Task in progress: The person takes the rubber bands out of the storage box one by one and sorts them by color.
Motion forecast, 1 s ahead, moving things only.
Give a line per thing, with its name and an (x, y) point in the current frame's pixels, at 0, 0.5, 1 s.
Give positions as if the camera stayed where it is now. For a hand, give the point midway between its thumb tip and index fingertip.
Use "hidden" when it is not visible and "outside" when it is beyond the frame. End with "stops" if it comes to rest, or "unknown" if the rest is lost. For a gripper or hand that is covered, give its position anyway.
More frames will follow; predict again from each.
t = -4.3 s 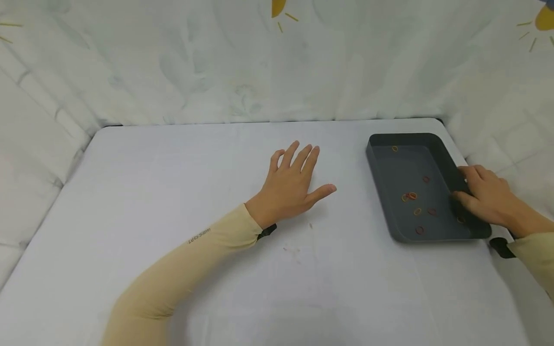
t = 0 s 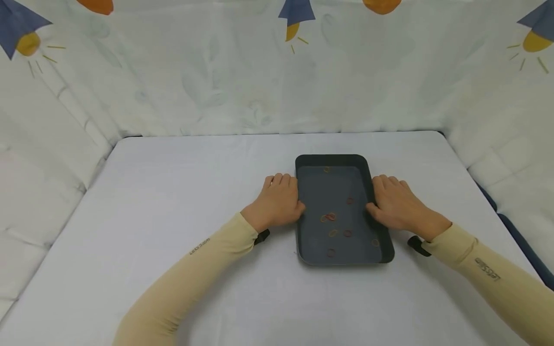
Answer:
dark gray storage tray: (341, 210) (324, 207) (307, 205)
left hand: (287, 197) (271, 196) (255, 196)
right hand: (367, 198) (351, 195) (336, 194)

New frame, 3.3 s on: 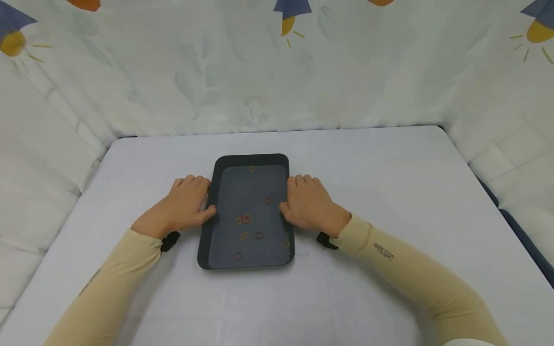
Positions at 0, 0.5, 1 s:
left hand: (200, 199) (207, 191) (209, 185)
right hand: (281, 197) (276, 190) (262, 189)

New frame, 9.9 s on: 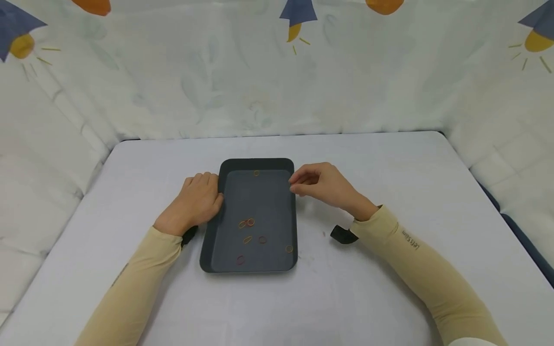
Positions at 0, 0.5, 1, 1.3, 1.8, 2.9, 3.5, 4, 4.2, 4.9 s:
red rubber band: (262, 239) (262, 239) hidden hidden hidden (258, 239) (263, 228) (288, 204) (297, 194) (321, 175)
right hand: (283, 188) (257, 220) (244, 234) (245, 237) (250, 242) (249, 244) (255, 230) (279, 201) (290, 190) (314, 172)

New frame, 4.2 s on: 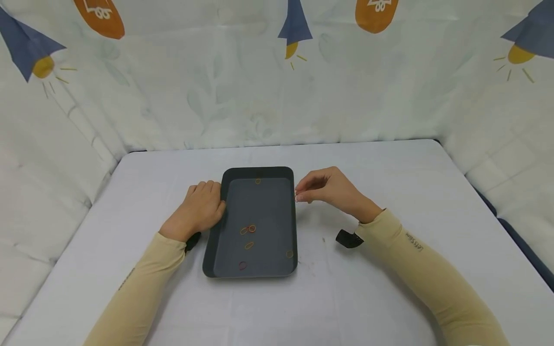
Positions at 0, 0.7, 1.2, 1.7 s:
red rubber band: (296, 199) (319, 182) stops
right hand: (289, 196) (313, 178) (312, 180) (310, 183)

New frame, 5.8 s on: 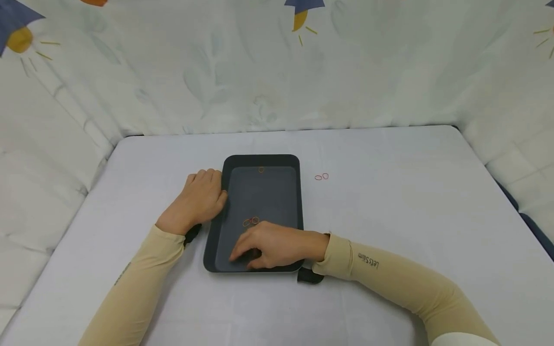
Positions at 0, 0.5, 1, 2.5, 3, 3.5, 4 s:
right hand: (229, 270) (234, 274) (235, 273) (237, 271) (241, 264) stops

